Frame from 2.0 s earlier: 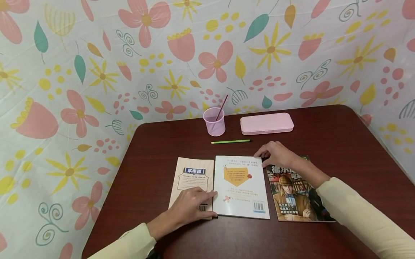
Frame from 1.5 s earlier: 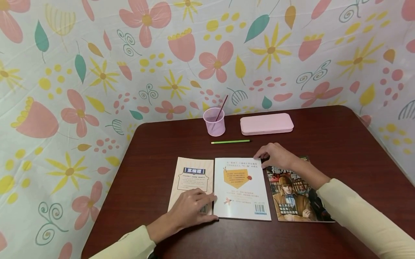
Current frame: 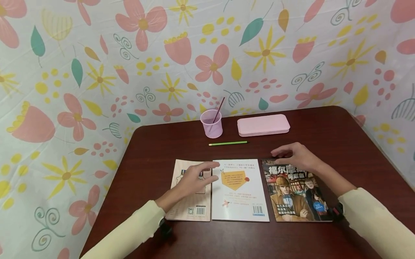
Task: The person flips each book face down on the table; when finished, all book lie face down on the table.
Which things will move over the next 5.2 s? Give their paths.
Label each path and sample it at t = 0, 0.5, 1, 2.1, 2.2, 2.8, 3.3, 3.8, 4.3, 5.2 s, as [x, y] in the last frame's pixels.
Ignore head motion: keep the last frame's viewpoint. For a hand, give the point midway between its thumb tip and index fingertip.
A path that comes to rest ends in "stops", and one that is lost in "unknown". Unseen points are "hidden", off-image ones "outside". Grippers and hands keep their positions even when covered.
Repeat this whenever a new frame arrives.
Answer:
dark illustrated detective book: [296, 189] [296, 189] [296, 189] [296, 189] [296, 189] [298, 186] [297, 187] [300, 185] [299, 183] [298, 160]
left hand: [226, 171] [251, 170] [273, 191] [285, 200] [285, 200] [287, 195] [287, 198] [287, 200] [287, 199] [283, 184]
right hand: [280, 158] [298, 156] [306, 158] [307, 161] [307, 161] [307, 161] [308, 161] [308, 160] [309, 157] [332, 135]

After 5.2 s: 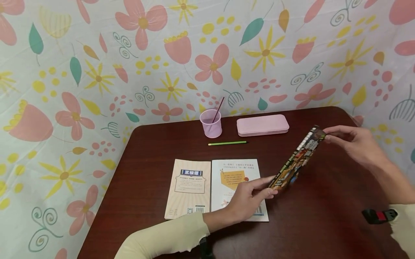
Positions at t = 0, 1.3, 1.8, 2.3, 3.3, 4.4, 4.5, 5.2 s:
dark illustrated detective book: [297, 160] [299, 161] [296, 167] [294, 173] [292, 178] stops
left hand: [282, 184] [272, 180] [273, 186] [274, 191] [277, 196] [259, 171] [258, 169] [267, 172]
right hand: [331, 135] [324, 133] [315, 137] [310, 143] [301, 145] [316, 159] [320, 161] [328, 172]

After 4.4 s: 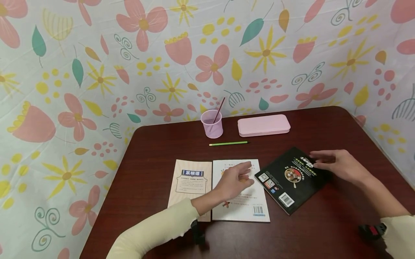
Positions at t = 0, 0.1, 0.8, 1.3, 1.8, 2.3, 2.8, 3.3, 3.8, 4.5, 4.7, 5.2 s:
dark illustrated detective book: [292, 178] [292, 178] [292, 178] [293, 179] [292, 182] [293, 184] [294, 185] stops
left hand: [260, 171] [259, 169] [268, 172] [271, 175] [273, 184] [275, 192] [278, 199] [282, 203] [282, 206] [282, 208] [282, 208] [277, 203]
right hand: [318, 159] [321, 161] [330, 172] [330, 172] [328, 170] [325, 167] [319, 162] [313, 160] [311, 160] [309, 160] [308, 160] [305, 162]

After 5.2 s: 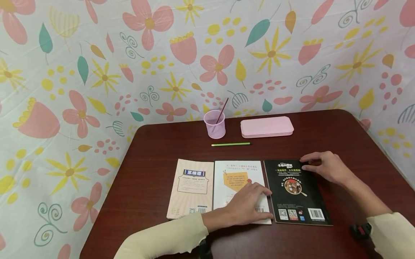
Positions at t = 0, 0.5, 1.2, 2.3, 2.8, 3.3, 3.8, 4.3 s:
left hand: [279, 205] [250, 178] [212, 173] [212, 184] stops
right hand: [308, 164] [295, 167] [288, 178] [283, 189] [283, 189] [283, 189] [284, 189] [287, 189]

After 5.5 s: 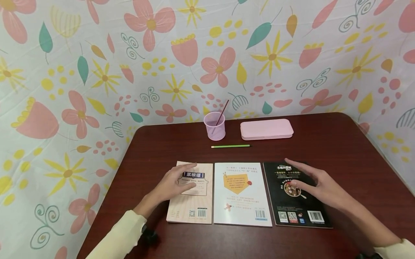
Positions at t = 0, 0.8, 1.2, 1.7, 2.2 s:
left hand: [203, 175] [193, 165] [190, 163] [186, 162] unknown
right hand: [295, 172] [306, 164] [310, 161] [313, 157] [315, 158]

